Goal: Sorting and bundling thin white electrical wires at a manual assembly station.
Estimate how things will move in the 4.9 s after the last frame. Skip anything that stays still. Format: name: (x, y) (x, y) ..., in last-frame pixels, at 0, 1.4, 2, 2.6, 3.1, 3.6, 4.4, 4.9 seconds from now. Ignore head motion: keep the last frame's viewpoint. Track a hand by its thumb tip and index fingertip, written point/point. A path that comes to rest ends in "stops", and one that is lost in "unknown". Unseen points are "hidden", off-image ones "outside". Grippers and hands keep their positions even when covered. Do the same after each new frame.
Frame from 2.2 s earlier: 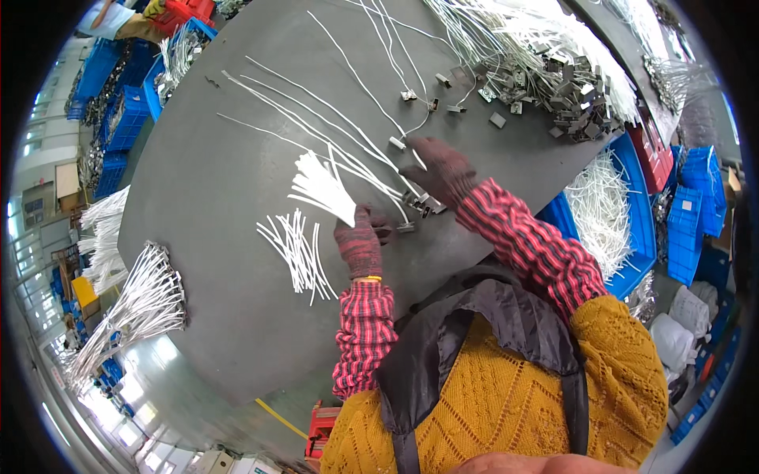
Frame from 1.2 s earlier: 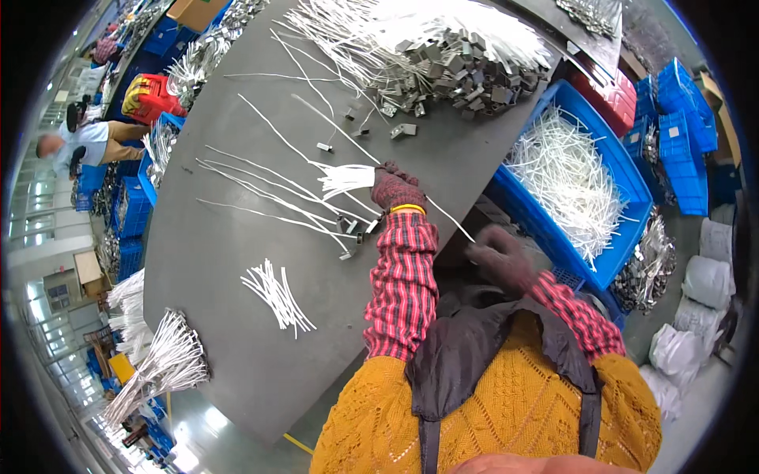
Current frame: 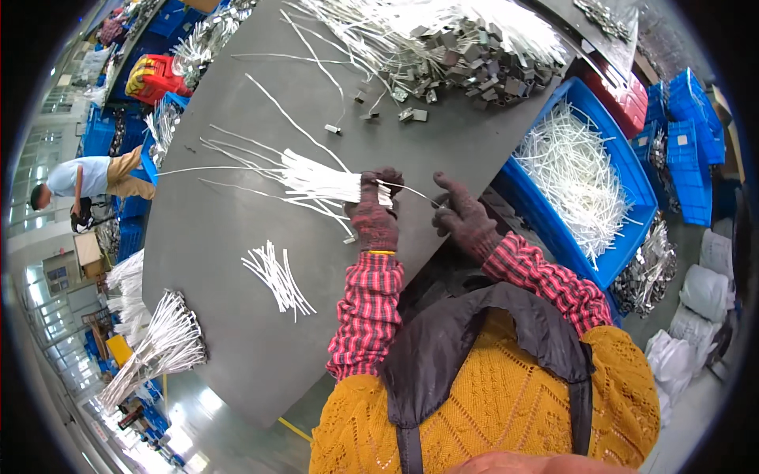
bunch of short white sleeves: (332, 184) (336, 150) (314, 168) (358, 169) (313, 183) (381, 152) (410, 157) (356, 151)
white wire with metal clip: (350, 57) (352, 112) (478, 210) (296, 141) hidden hidden hidden hidden
white wire with metal clip: hidden hidden hidden hidden hidden (382, 111) (491, 200) (488, 202)
left hand: (370, 174)/(381, 173) (377, 150)/(387, 153) (338, 150)/(350, 144) (394, 176)/(403, 174) (339, 203)/(344, 207) (413, 194)/(414, 180) (441, 158)/(452, 159) (391, 140)/(401, 137)
right hand: (443, 215)/(440, 181) (433, 234)/(426, 226) (578, 296)/(578, 290) (455, 222)/(449, 196) (375, 135)/(376, 112) (415, 211)/(406, 194) (582, 287)/(579, 277) (598, 301)/(597, 291)

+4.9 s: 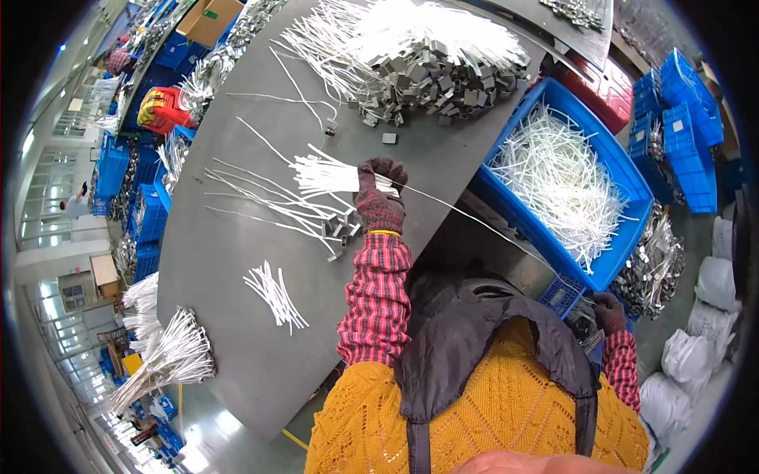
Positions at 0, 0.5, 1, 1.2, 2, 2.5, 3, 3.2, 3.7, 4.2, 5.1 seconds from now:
bunch of short white sleeves: (333, 177) (332, 203) (279, 218) (291, 214) (319, 194) (328, 194) (294, 204) (293, 204) (322, 212) (264, 239) (263, 213)
white wire with metal clip: (465, 214) (286, 185) hidden hidden hidden hidden hidden hidden hidden hidden hidden
white wire with metal clip: (302, 98) (302, 98) (302, 98) (302, 98) (289, 159) (396, 216) (442, 219) (441, 223) (269, 185) (283, 171) (281, 168)
left hand: (364, 164)/(375, 161) (383, 207)/(383, 198) (304, 210)/(314, 204) (312, 213)/(321, 210) (352, 195)/(353, 192) (357, 178)/(363, 183) (314, 184)/(324, 176) (317, 189)/(327, 182) (360, 205)/(364, 205) (293, 233)/(302, 232) (290, 204)/(298, 203)
right hand: (597, 306)/(595, 295) (404, 219)/(391, 196) (357, 231)/(349, 211) (351, 231)/(342, 211) (368, 211)/(359, 202) (462, 264)/(462, 251) (593, 271)/(590, 266) (585, 267)/(582, 261) (380, 217)/(370, 189) (368, 191)/(357, 176) (397, 212)/(388, 192)

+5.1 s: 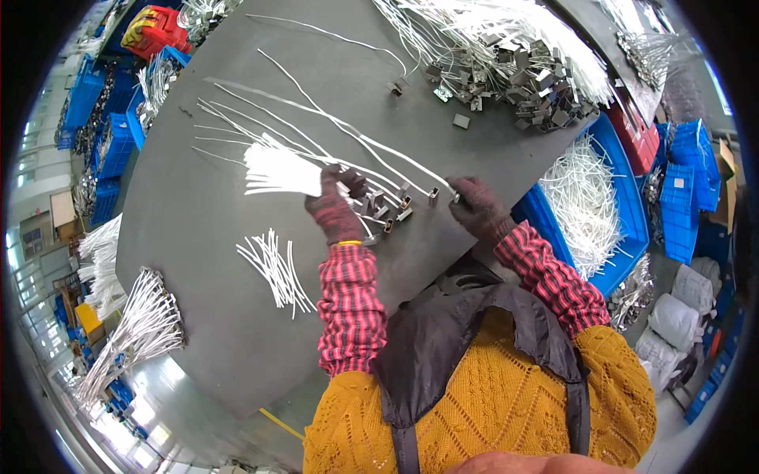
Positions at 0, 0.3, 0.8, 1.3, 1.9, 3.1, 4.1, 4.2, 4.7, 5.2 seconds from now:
bunch of short white sleeves: (288, 172) (253, 236) (296, 206) (374, 149) (334, 169) (314, 172) (358, 190) (360, 181) (293, 204) (393, 148)
white wire with metal clip: (342, 38) (342, 38) (360, 80) (391, 111) (504, 221) (371, 160) (308, 142) (303, 141) hidden hidden
white wire with metal clip: (416, 55) (416, 55) (416, 55) (416, 55) (416, 55) (416, 55) (416, 55) (416, 55) (415, 55) (473, 211)
left hand: (328, 167)/(336, 167) (280, 223)/(289, 217) (333, 203)/(342, 196) (406, 149)/(417, 149) (370, 153)/(382, 148) (362, 157)/(373, 152) (403, 189)/(415, 191) (399, 193)/(404, 195) (338, 199)/(348, 198) (431, 151)/(440, 155)
right hand: (453, 204)/(448, 180) (421, 157)/(422, 123) (428, 150)/(426, 136) (465, 257)/(456, 245) (579, 290)/(577, 286) (486, 263)/(477, 254) (424, 218)/(429, 175) (420, 214)/(424, 171) (411, 133)/(407, 122) (517, 278)/(511, 265)

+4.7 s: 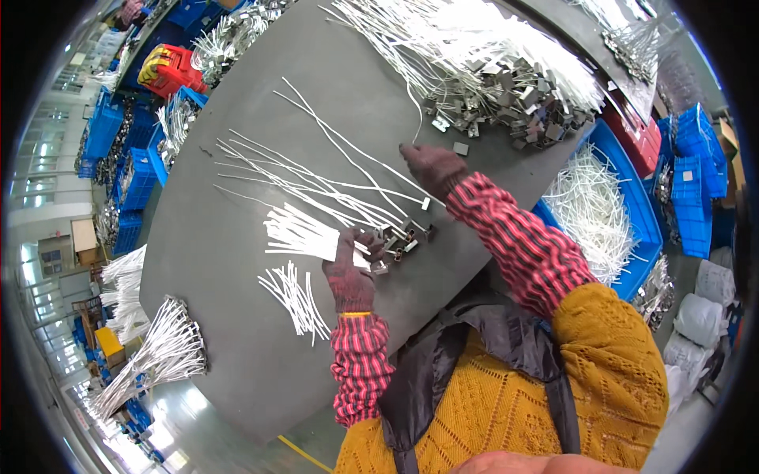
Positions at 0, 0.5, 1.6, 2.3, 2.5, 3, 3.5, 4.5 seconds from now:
bunch of short white sleeves: (308, 237) (399, 181) (417, 201) (358, 299) (370, 316) (374, 221) (333, 216) (316, 247)
white wire with metal clip: (410, 90) (476, 234) (361, 155) hidden hidden hidden hidden hidden
large bundle of white wires with metal clips: (489, 65) (489, 65) (489, 65) (489, 65) (489, 65) (470, 63) (457, 76) (465, 87)
left hand: (350, 232)/(359, 230) (435, 180)/(444, 184) (458, 216)/(468, 211) (397, 312)/(404, 309) (404, 322)/(412, 318) (420, 227)/(432, 227) (370, 211)/(370, 211) (359, 240)/(366, 236)
right hand: (415, 165)/(411, 155) (527, 295)/(521, 283) (482, 245)/(484, 210) (437, 233)/(431, 220) (420, 256)/(410, 237) (533, 50)/(541, 37) (506, 77)/(520, 68) (482, 164)/(486, 143)

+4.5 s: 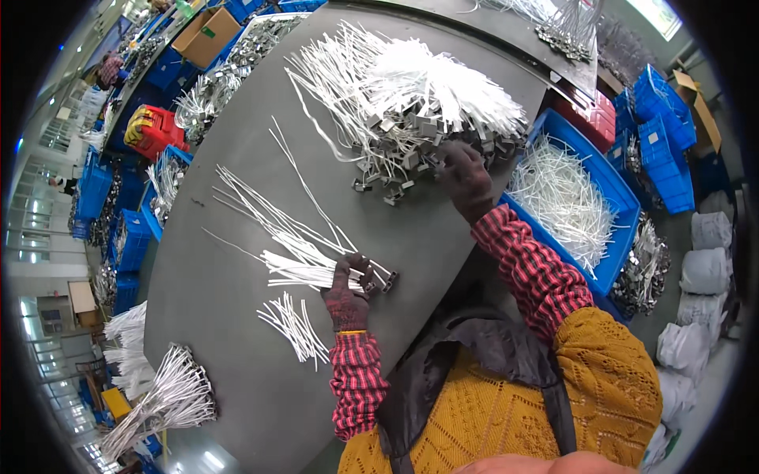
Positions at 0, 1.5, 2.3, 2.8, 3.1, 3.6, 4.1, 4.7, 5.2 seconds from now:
bunch of short white sleeves: (305, 271) (378, 209) (356, 229) (384, 249) (350, 248) (390, 296) (414, 320) (434, 330) (420, 331)
white wire with metal clip: hidden (458, 249) (495, 276) (336, 210) (272, 219) hidden hidden hidden hidden
left hand: (342, 260)/(349, 256) (412, 201)/(420, 203) (388, 218)/(396, 213) (424, 249)/(435, 250) (386, 265)/(385, 260) (417, 321)/(416, 323) (437, 352)/(438, 355) (444, 332)/(442, 335) (421, 312)/(419, 314)
right hand: (439, 172)/(437, 152) (491, 311)/(489, 299) (591, 329)/(589, 326) (483, 281)/(475, 261) (415, 255)/(408, 241) (504, 312)/(504, 310) (479, 323)/(479, 319) (455, 305)/(456, 302) (449, 295)/(450, 295)

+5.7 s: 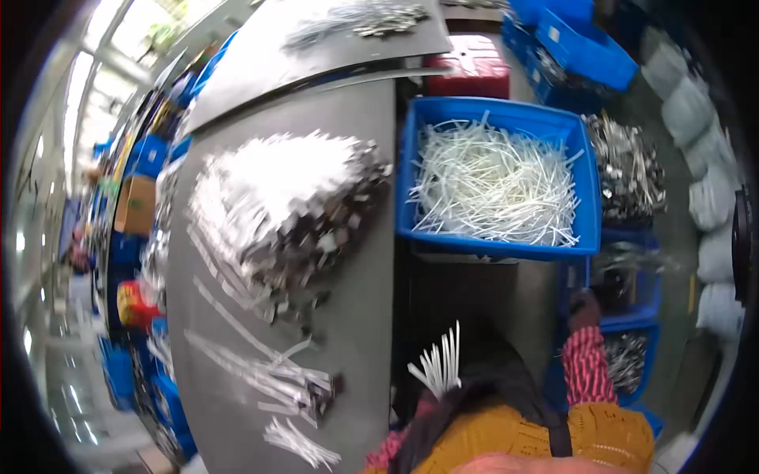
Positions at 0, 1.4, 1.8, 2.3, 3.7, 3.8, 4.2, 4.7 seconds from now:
bunch of short white sleeves: (440, 369) (268, 374) (262, 394) (284, 383) (271, 391) (264, 385) (265, 402) (282, 348)
white wire with metal clip: hidden (398, 330) (401, 340) (255, 387) hidden hidden hidden hidden
white wire with metal clip: hidden hidden hidden (284, 296) (284, 296) (284, 296) (297, 287) (367, 349)
left hand: (458, 377)/(456, 370) (277, 349)/(282, 339) (275, 367)/(282, 356) (306, 363)/(317, 356) (289, 374)/(296, 366) (287, 375)/(295, 369) (282, 388)/(290, 381) (304, 323)/(309, 316)
right hand: (583, 294)/(579, 292) (578, 284)/(569, 274) (577, 279)/(568, 271) (352, 356)/(344, 335) (350, 375)/(341, 348) (335, 379)/(327, 353) (360, 307)/(361, 305) (490, 344)/(481, 331)

